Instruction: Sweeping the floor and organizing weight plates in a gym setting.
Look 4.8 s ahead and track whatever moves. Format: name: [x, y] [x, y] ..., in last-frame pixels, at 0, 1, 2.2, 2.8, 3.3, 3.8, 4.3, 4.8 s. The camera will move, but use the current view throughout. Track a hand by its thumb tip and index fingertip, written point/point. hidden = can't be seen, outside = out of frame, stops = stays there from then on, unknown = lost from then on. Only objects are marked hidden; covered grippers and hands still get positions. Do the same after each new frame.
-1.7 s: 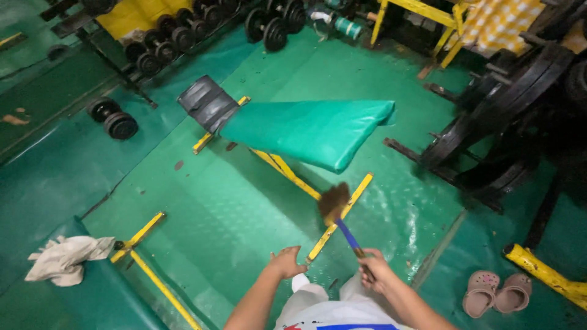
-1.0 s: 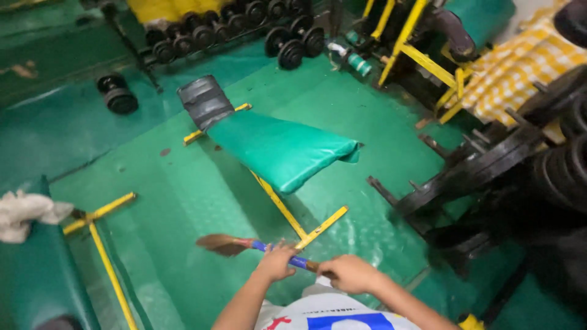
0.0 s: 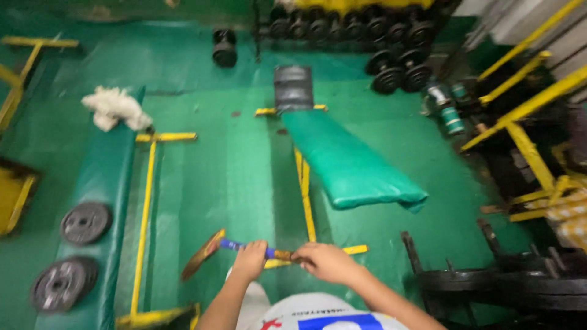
broom with blue handle and brown bristles: [229, 246] [252, 237] [180, 211] [194, 153] [159, 152] [140, 175] [134, 168] [157, 170]
left hand: [263, 258]/[264, 247] [274, 249]/[275, 241] [181, 221]/[176, 205] [191, 162]/[184, 154] [154, 177]/[145, 176] [93, 195]/[87, 196] [98, 191]/[95, 191] [119, 185]/[116, 182]
right hand: [303, 268]/[295, 260] [308, 259]/[305, 245] [168, 193]/[164, 182] [188, 129]/[184, 123] [136, 131]/[132, 128] [105, 156]/[102, 154] [107, 151]/[91, 142] [169, 158]/[167, 152]

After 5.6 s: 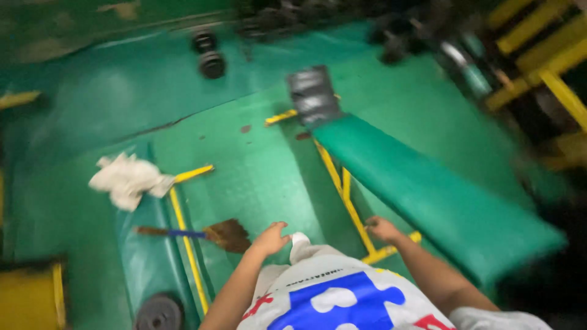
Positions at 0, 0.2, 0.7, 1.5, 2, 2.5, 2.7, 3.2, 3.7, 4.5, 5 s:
left hand: [290, 239]/[285, 226] [294, 256]/[290, 242] [304, 293]/[303, 277] [430, 318]/[425, 301] [469, 318]/[463, 303] [513, 287]/[505, 275] [551, 280]/[541, 268] outside [580, 183]/[574, 180] outside outside
right hand: [365, 233]/[365, 228] [383, 270]/[385, 265] outside/[394, 329] outside outside outside/[557, 322] outside/[585, 306] outside outside outside outside

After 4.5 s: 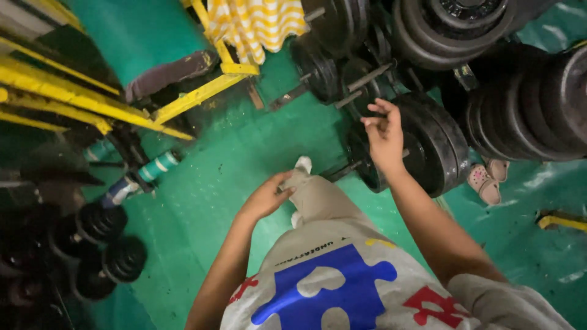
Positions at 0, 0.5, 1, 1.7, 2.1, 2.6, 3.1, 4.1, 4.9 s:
small black weight plate with raised lettering: [470, 5] [470, 5] [470, 5] [470, 5] [470, 5] [470, 5] outside outside outside
left hand: [294, 190]/[291, 173] [306, 112]/[306, 96] [341, 44]/[350, 30] outside outside outside [434, 14]/outside [431, 9]/outside outside
right hand: [368, 123]/[377, 103] [328, 88]/[327, 66] [399, 28]/[410, 6] outside outside outside [425, 12]/outside [430, 19]/outside outside

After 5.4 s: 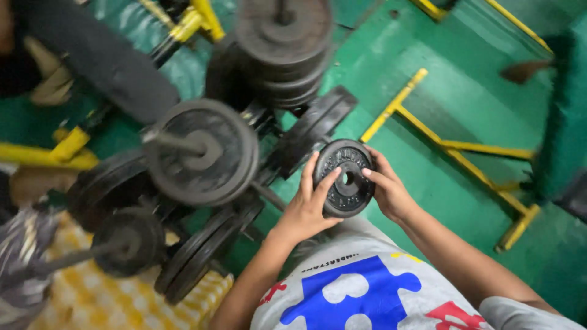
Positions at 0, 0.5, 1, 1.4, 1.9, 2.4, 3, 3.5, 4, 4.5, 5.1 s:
small black weight plate with raised lettering: [346, 179] [434, 127] [530, 38] outside outside outside outside outside outside outside outside
left hand: [342, 221]/[337, 168] [429, 161]/[440, 99] [510, 77]/outside outside outside outside outside outside outside outside outside
right hand: [366, 172]/[364, 145] [457, 122]/[452, 111] [565, 35]/[561, 19] outside outside outside outside outside outside outside outside

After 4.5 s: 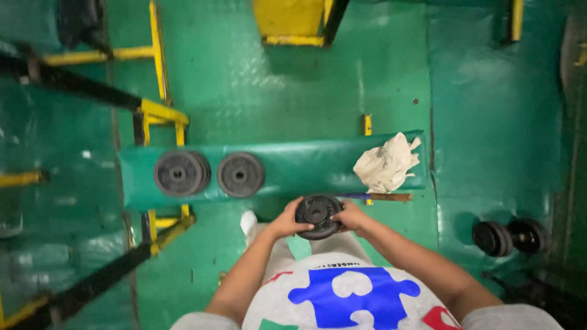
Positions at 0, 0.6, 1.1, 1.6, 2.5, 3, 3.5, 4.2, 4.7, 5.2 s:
broom with blue handle and brown bristles: [358, 195] [358, 195] [358, 195] [358, 195] [358, 195] [354, 199] [330, 213] [335, 252] [422, 243] [561, 238]
small black weight plate with raised lettering: [318, 216] [269, 202] [248, 180] [241, 177] [245, 180] stops
left hand: [310, 230]/[300, 198] [268, 217]/[245, 190] [241, 192]/[222, 173] [238, 196]/[222, 172] [312, 219]/[317, 195] [348, 226]/[348, 206] [351, 241]/[348, 221] [354, 293]/[355, 264] [484, 299]/[486, 293] [579, 289]/outside
right hand: [331, 219]/[334, 208] [287, 202]/[287, 185] [268, 179]/[268, 163] [258, 185]/[263, 166] [378, 214]/[399, 206] [390, 200]/[407, 191] [361, 229]/[361, 223] [359, 288]/[360, 280] [535, 306]/[517, 299] outside

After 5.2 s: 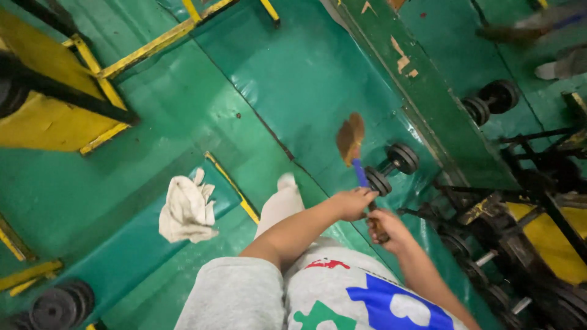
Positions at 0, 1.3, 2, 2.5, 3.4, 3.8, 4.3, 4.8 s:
broom with blue handle and brown bristles: [358, 168] [284, 3] outside outside outside outside outside outside
left hand: [364, 215]/[375, 194] [290, 34]/[286, 10] outside outside outside outside outside outside
right hand: [371, 213]/[373, 218] [321, 20]/[324, 23] outside outside outside outside outside outside

